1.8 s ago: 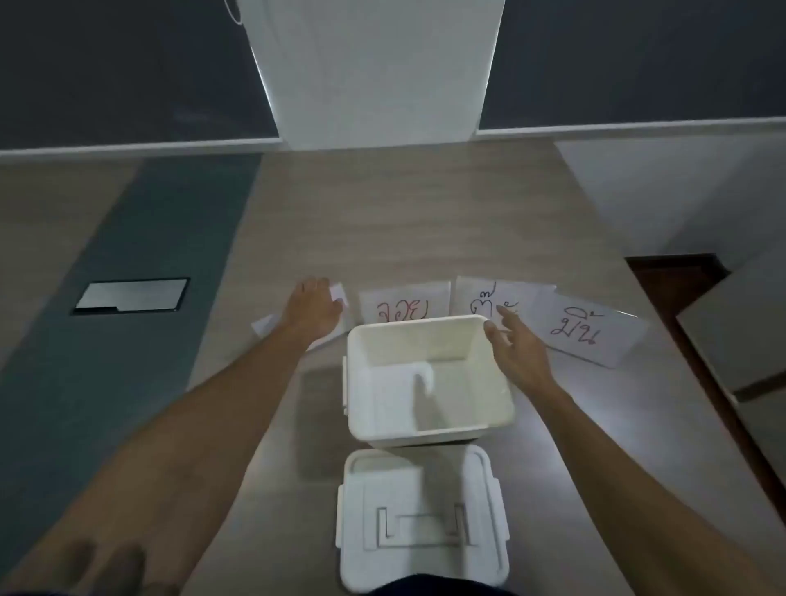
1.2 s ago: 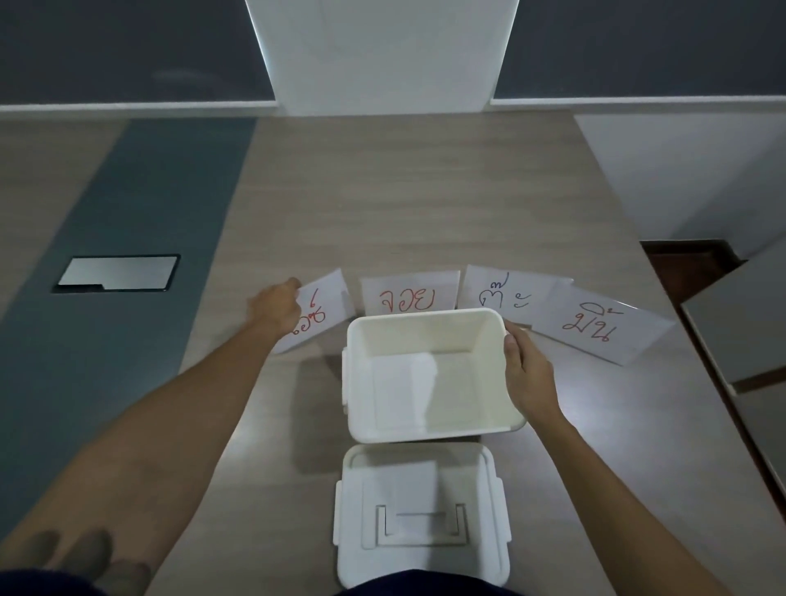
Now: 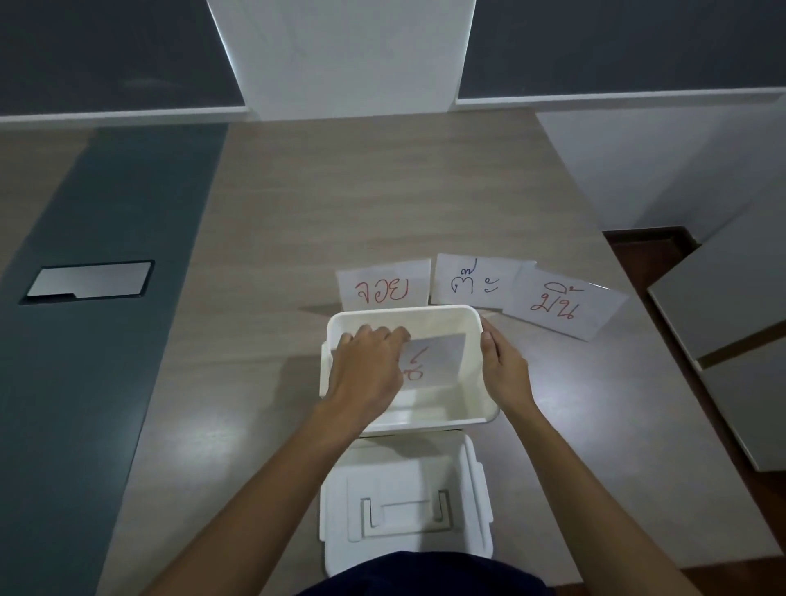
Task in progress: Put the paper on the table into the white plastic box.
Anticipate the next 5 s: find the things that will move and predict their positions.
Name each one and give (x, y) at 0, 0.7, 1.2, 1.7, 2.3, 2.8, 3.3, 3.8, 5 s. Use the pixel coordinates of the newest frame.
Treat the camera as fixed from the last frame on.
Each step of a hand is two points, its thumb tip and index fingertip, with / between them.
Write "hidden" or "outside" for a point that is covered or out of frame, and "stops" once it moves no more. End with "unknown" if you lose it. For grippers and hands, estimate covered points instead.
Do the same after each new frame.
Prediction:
white paper card with red Thai writing (ไอซ์): (411, 364) (419, 415) (409, 422) (409, 422) (409, 422) hidden hidden hidden hidden
white paper card with red Thai writing (จอย): (383, 286) (383, 286) (383, 286) (387, 287) (396, 253) (416, 390) (425, 411) (425, 413) (408, 408)
left hand: (387, 350)/(402, 329) (412, 406)/(418, 411) (415, 305)/(413, 306) (378, 269)/(380, 268) (371, 232)/(376, 229) (396, 371)/(407, 369) (417, 403)/(418, 405) (420, 404)/(420, 412) (329, 357)/(329, 327)
right hand: (489, 334)/(476, 316) (490, 334)/(476, 316) (489, 334)/(477, 315) (488, 334)/(476, 315) (488, 333)/(476, 315) (488, 333)/(476, 315) (489, 334)/(476, 315) (488, 333)/(476, 316) (482, 271)/(491, 244)

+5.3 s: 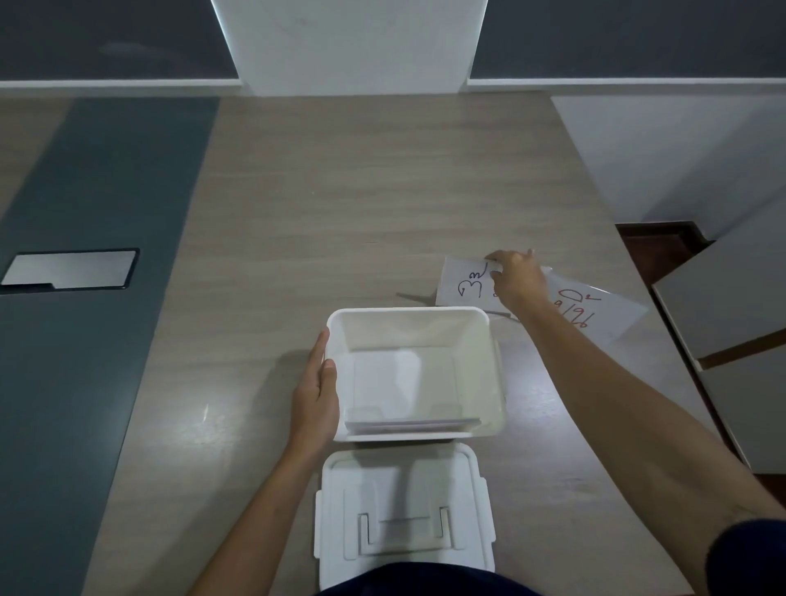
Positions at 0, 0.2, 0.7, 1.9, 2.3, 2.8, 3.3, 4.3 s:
white paper card with dark blue Thai writing: (483, 284) (470, 282) (423, 256) (414, 418) (414, 418) (414, 418) (414, 418) hidden
white paper card with red Thai writing (มิ้น): (585, 311) (585, 311) (585, 311) (585, 311) (585, 311) (552, 317) (453, 269) (404, 413)
white plastic box: (415, 374) (413, 373) (411, 381) (409, 386) (415, 386) (415, 382) (418, 384) (420, 398)
right hand: (502, 273)/(493, 260) (492, 273)/(478, 266) (456, 253)/(459, 239) (439, 351)/(430, 340) (549, 301)/(567, 265) (564, 320)/(554, 303) (485, 268)/(479, 247) (400, 400)/(385, 394)

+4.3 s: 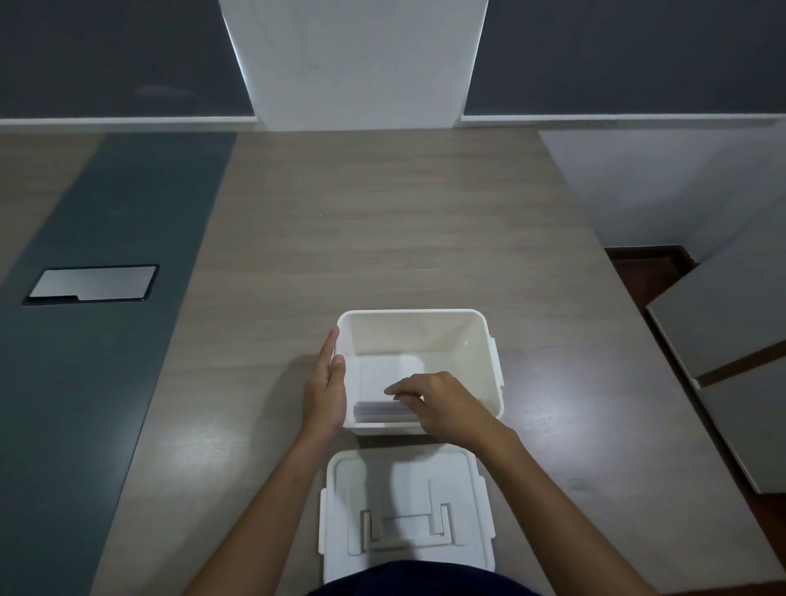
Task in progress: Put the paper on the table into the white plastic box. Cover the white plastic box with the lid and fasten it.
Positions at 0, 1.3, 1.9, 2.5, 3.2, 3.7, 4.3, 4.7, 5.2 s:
white plastic lid with handle: (407, 515) (404, 518) (416, 491) (424, 388) (417, 367) (414, 361) (413, 360) (413, 361) (411, 344)
white plastic box: (419, 371) (417, 392) (417, 392) (417, 392) (417, 392) (418, 392) (411, 397) (414, 399) (412, 376)
left hand: (338, 358)/(337, 328) (339, 490)/(326, 482) (336, 487)/(319, 460) (367, 399)/(332, 362) (346, 363)/(334, 348) (347, 360)/(349, 367) (345, 359)/(323, 362) (338, 359)/(331, 360) (338, 342)/(331, 345)
right hand: (402, 394)/(388, 389) (467, 485)/(486, 478) (502, 488)/(520, 472) (492, 382)/(523, 354) (485, 351)/(494, 346) (483, 340)/(484, 369) (483, 339)/(494, 353) (487, 341)/(496, 352) (484, 325)/(491, 335)

